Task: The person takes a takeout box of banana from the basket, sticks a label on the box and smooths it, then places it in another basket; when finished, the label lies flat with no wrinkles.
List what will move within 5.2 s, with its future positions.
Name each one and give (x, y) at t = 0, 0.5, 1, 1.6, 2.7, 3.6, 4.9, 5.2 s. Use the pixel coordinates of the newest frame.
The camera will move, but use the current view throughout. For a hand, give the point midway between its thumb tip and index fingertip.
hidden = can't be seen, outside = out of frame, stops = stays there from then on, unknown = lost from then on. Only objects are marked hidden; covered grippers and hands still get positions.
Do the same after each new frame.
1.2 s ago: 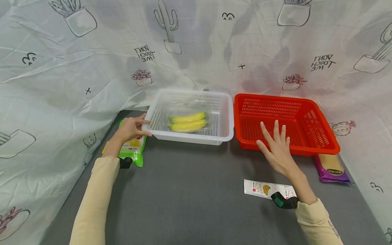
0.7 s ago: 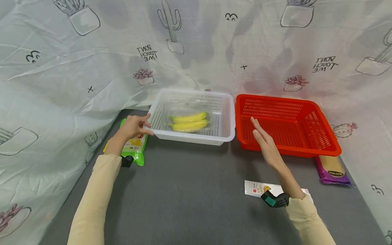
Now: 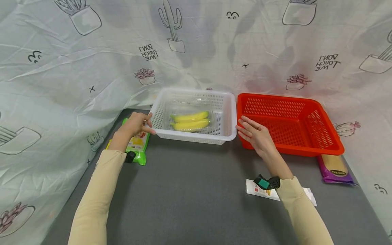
clear plastic box of bananas: (191, 120) (191, 120) (191, 120) (191, 120) (191, 119) (193, 112) (196, 112) (195, 115)
right hand: (241, 119) (229, 117) (222, 114) (210, 112) (202, 115) (205, 116) (211, 121) (212, 124)

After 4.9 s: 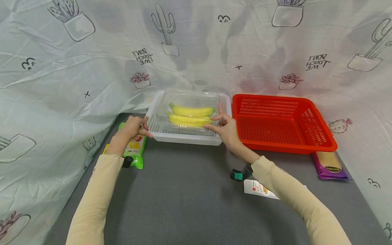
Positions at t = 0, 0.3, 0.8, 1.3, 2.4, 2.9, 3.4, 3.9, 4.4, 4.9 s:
clear plastic box of bananas: (190, 114) (190, 117) (193, 121) (192, 131) (191, 154) (191, 165) (190, 168) (186, 167) (182, 165) (178, 165)
right hand: (206, 123) (206, 125) (209, 133) (210, 145) (212, 169) (213, 180) (209, 185) (206, 185) (201, 182) (198, 181)

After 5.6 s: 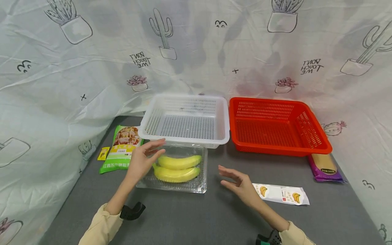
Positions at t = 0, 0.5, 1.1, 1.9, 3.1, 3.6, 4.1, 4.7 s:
white banana sticker label: (260, 191) (260, 191) (260, 191) (260, 191) (260, 190) (270, 186) (272, 180) (266, 178)
left hand: (162, 149) (199, 168) (241, 187) (246, 190) (245, 190) (247, 190) (222, 186) (152, 171)
right hand: (219, 178) (242, 179) (261, 187) (267, 190) (265, 194) (278, 190) (278, 183) (270, 181)

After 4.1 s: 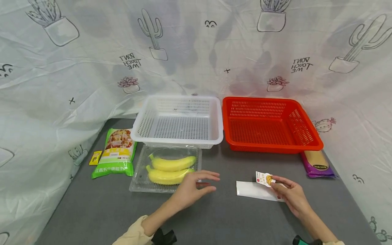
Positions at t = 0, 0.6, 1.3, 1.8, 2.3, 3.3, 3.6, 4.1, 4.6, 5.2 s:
white banana sticker label: (265, 179) (259, 177) (241, 168) (223, 162) (200, 158) (185, 160) (180, 160) (172, 162) stops
left hand: (216, 187) (145, 174) (140, 180) stops
right hand: (271, 182) (264, 179) (245, 171) (229, 163) (205, 156) (183, 156) (178, 157) (170, 158) stops

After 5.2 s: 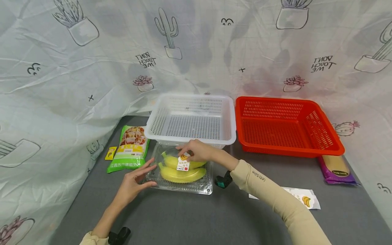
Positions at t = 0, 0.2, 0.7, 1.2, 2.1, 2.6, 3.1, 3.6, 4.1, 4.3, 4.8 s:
clear plastic box of bananas: (182, 167) (182, 167) (182, 167) (182, 167) (182, 167) (182, 167) (182, 167) (182, 167) (181, 169) (185, 173) (193, 172)
white banana sticker label: (184, 161) (183, 161) (183, 161) (183, 161) (183, 161) (183, 161) (183, 161) (183, 161) (184, 162) (188, 167) (197, 165)
left hand: (153, 176) (153, 177) (153, 176) (153, 176) (153, 177) (153, 177) (156, 174) (156, 175) (155, 177) (156, 182) (162, 179)
right hand: (179, 159) (180, 155) (179, 161) (174, 164) (197, 137) (240, 133) (292, 136) (328, 142) (328, 148) (330, 151) (329, 156)

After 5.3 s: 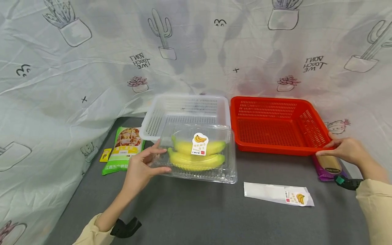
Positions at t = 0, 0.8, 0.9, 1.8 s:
clear plastic box of bananas: (197, 153) (218, 129) (223, 128) (261, 119)
white banana sticker label: (200, 144) (222, 120) (226, 118) (268, 109)
left hand: (166, 161) (188, 133) (193, 131) (241, 119)

